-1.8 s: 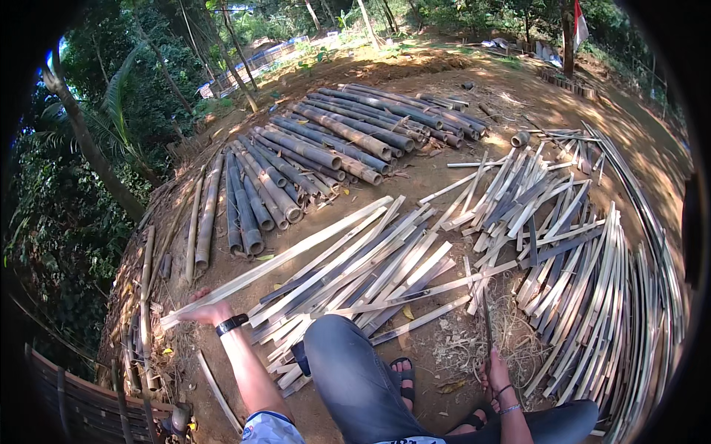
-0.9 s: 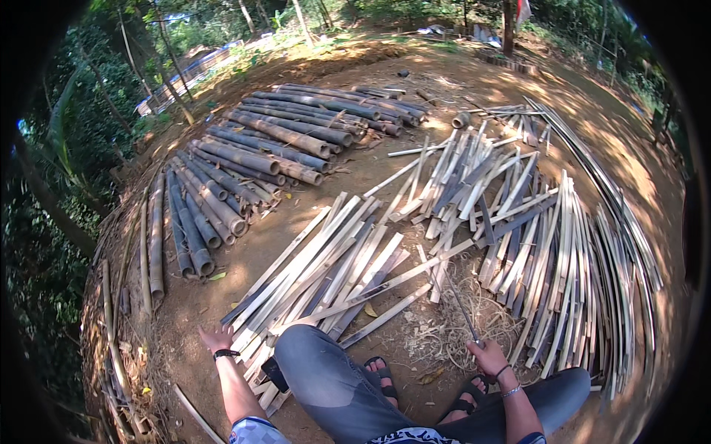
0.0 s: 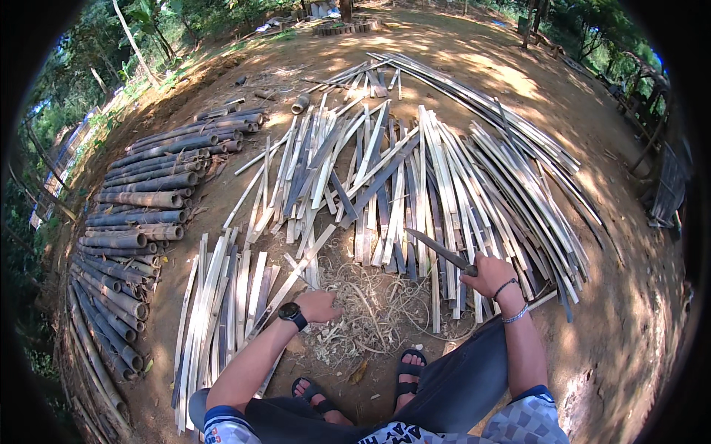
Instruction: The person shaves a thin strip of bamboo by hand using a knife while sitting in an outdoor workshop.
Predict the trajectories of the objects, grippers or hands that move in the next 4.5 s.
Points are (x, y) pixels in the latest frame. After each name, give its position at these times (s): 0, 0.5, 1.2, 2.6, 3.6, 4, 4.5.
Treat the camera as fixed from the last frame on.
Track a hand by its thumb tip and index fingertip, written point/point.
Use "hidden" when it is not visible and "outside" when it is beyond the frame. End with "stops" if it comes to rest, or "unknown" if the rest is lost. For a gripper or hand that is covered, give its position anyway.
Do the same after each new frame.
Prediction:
long knife: (442, 252) (439, 219) (412, 222) (420, 231) (353, 225) (347, 230) (343, 242)
pale bamboo strip with thick end: (396, 216) (398, 208) (376, 216) (351, 299) (254, 275) (262, 275) (270, 277)
left hand: (342, 313)/(328, 301) (393, 265)/(383, 265) (363, 284)/(353, 287) (305, 378)/(315, 388) (202, 304)/(227, 333) (199, 298)/(247, 315) (235, 303)/(255, 318)
right hand: (464, 280)/(481, 267) (459, 254)/(478, 246) (433, 253)/(453, 245) (437, 256)/(456, 248) (381, 255)/(404, 241) (372, 260)/(394, 247) (368, 271)/(386, 254)

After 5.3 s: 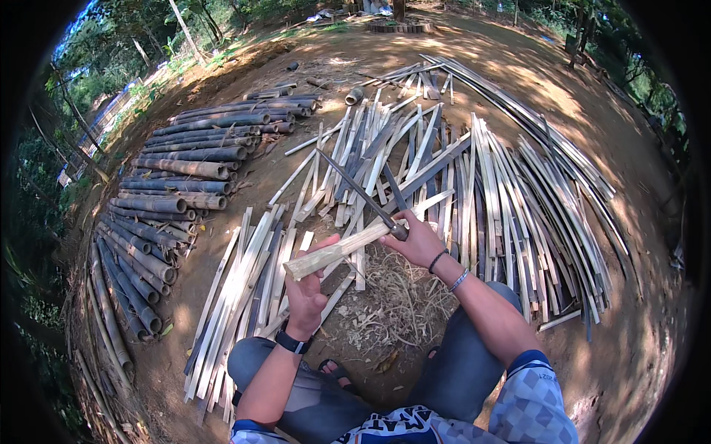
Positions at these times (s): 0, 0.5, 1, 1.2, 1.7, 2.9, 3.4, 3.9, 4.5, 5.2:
long knife: (362, 195) (400, 169) (474, 191) (462, 192) (296, 269) (331, 275) (298, 288) (325, 275) (324, 271) (311, 275)
pale bamboo strip with thick end: (364, 238) (306, 222) (228, 317) (237, 285) (246, 276) (271, 277) (266, 290) (266, 277) (268, 278) (254, 280)
left hand: (321, 294)/(326, 249) (164, 184)/(194, 211) (67, 373)/(92, 382) (111, 293)/(139, 304) (111, 286)/(139, 295) (100, 293)/(133, 319) (90, 318)/(118, 303) (106, 306)/(146, 284) (106, 302)/(146, 280) (111, 307)/(148, 285)
right hand: (382, 241)/(399, 221) (407, 218)/(422, 201) (470, 213)/(484, 222) (465, 224)/(474, 225) (337, 327)/(347, 310) (351, 323)/(357, 330) (341, 338)/(343, 339) (339, 320)/(346, 324) (343, 319)/(351, 326) (341, 324)/(348, 333)

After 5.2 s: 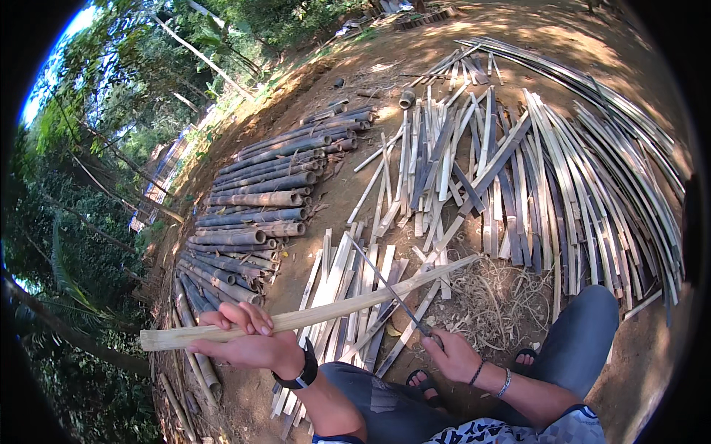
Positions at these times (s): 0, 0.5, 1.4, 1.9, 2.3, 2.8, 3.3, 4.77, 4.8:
long knife: (393, 293) (415, 284) (418, 282) (423, 278) (419, 288) (415, 287) (415, 293) (437, 270) (434, 266)
pale bamboo strip with thick end: (331, 311) (291, 325) (283, 324) (295, 318) (288, 321) (309, 310) (328, 309) (307, 279) (304, 279)
left hand: (187, 347)/(223, 325) (194, 350)/(233, 327) (197, 342)/(237, 319) (196, 341)/(234, 319) (193, 344)/(231, 318) (196, 337)/(234, 316) (186, 345)/(224, 322) (184, 280)/(238, 257) (185, 275)/(238, 253)
right hand: (425, 340)/(433, 348) (440, 338)/(445, 342) (442, 336)/(451, 343) (444, 328)/(447, 340) (442, 342)/(449, 347) (439, 335)/(448, 338) (429, 340)/(439, 341) (452, 317)/(455, 330) (452, 317)/(454, 332)

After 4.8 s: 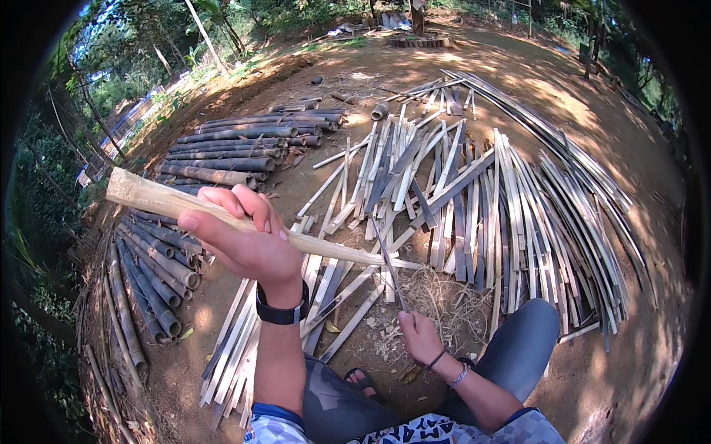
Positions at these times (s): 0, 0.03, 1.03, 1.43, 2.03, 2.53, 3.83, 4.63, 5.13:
long knife: (390, 269) (388, 265) (392, 255) (398, 231) (400, 277) (396, 260) (408, 286) (375, 283) (351, 288)
pale bamboo strip with thick end: (302, 242) (299, 241) (208, 170) (210, 167) (195, 181) (199, 185) (294, 236) (298, 263) (304, 269)
left hand: (174, 222)/(232, 210) (175, 217)/(232, 207) (210, 187)/(250, 184) (212, 182)/(250, 179) (189, 212)/(244, 203) (190, 205)/(246, 200) (169, 214)/(225, 207) (133, 244)/(196, 232) (122, 244)/(183, 230)
right hand: (401, 313)/(402, 327) (401, 314)/(401, 329) (403, 310)/(400, 325) (407, 310)/(405, 324) (408, 309)/(409, 321) (407, 312)/(411, 322) (409, 316)/(416, 324) (391, 328)/(399, 336) (381, 342)/(386, 350)

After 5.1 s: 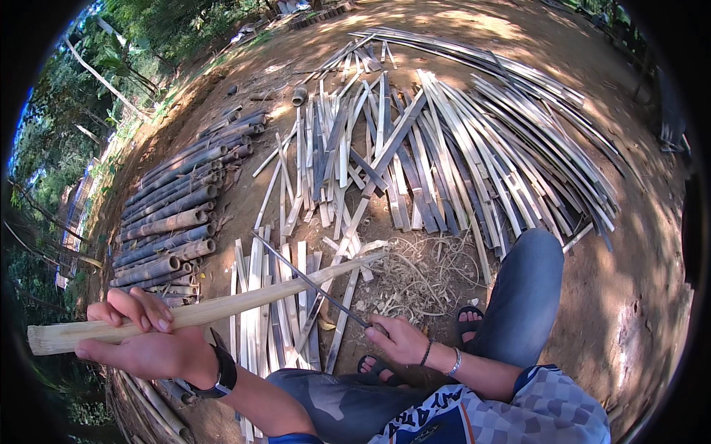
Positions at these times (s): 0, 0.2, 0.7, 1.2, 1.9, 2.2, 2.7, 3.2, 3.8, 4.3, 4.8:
long knife: (317, 287) (375, 276) (378, 273) (380, 270) (352, 269) (390, 267) (391, 270) (388, 267) (394, 272) (395, 269) (367, 265)
pale bamboo strip with thick end: (235, 303) (239, 299) (240, 293) (242, 290) (244, 287) (248, 283) (252, 283) (251, 282) (251, 284) (254, 284) (252, 292)
left hand: (78, 351)/(113, 316) (78, 341)/(114, 312) (79, 337)/(115, 308) (77, 330)/(116, 301) (74, 328)/(111, 296) (75, 325)/(115, 295) (73, 324)/(113, 295) (72, 322)/(112, 293) (72, 321)/(112, 294) (74, 324)/(114, 297) (78, 338)/(116, 315)
right hand: (367, 331)/(378, 334) (390, 308)/(399, 320) (391, 298)/(400, 309) (391, 295)/(402, 306) (373, 302)/(384, 311) (399, 286)/(404, 304) (396, 293)/(404, 305) (395, 291)/(401, 304) (400, 292)/(405, 307) (398, 291)/(404, 304) (380, 294)/(385, 305)

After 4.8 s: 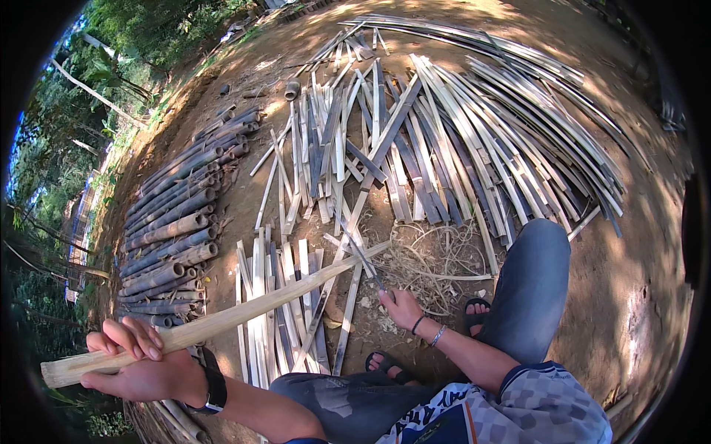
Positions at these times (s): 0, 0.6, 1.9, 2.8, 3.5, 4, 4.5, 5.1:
long knife: (366, 264) (337, 311) (312, 306) (352, 279) (370, 260) (356, 270) (380, 258) (358, 280)
pale bamboo strip with thick end: (239, 313) (255, 409) (237, 353) (253, 341) (267, 336) (268, 332) (271, 331) (275, 338)
right hand: (380, 293)/(386, 303) (368, 348)/(380, 345) (366, 355)/(374, 349) (375, 323)/(384, 331) (384, 307)/(389, 320) (380, 310)/(386, 324) (394, 292)/(395, 314) (384, 311)/(391, 325)

